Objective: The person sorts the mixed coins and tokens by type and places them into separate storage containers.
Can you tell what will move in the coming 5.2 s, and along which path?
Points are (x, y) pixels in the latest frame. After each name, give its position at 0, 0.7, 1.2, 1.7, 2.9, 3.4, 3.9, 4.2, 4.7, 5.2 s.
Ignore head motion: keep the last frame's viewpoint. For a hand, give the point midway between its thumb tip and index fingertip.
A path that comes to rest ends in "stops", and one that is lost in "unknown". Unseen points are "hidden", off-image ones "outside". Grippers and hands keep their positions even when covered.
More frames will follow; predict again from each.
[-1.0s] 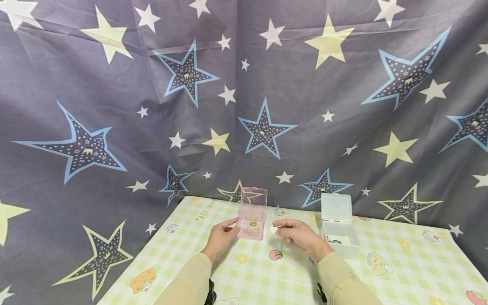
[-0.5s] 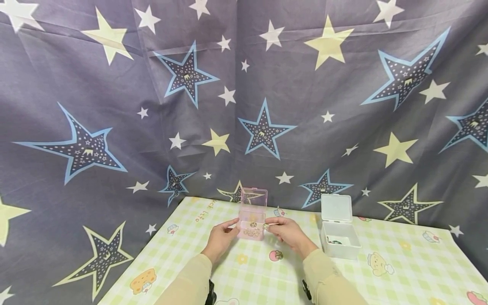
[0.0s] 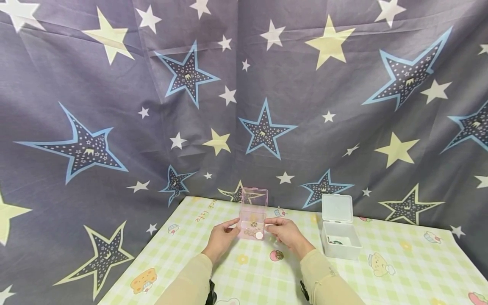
silver coin: (279, 255) (279, 255) (279, 255) (278, 255) (278, 253) (279, 254) (279, 250) (278, 246) (272, 235) (262, 229)
right hand: (258, 224) (260, 225) (269, 247) (272, 256) (272, 250) (272, 251) (273, 246) (272, 239) (264, 231) (257, 227)

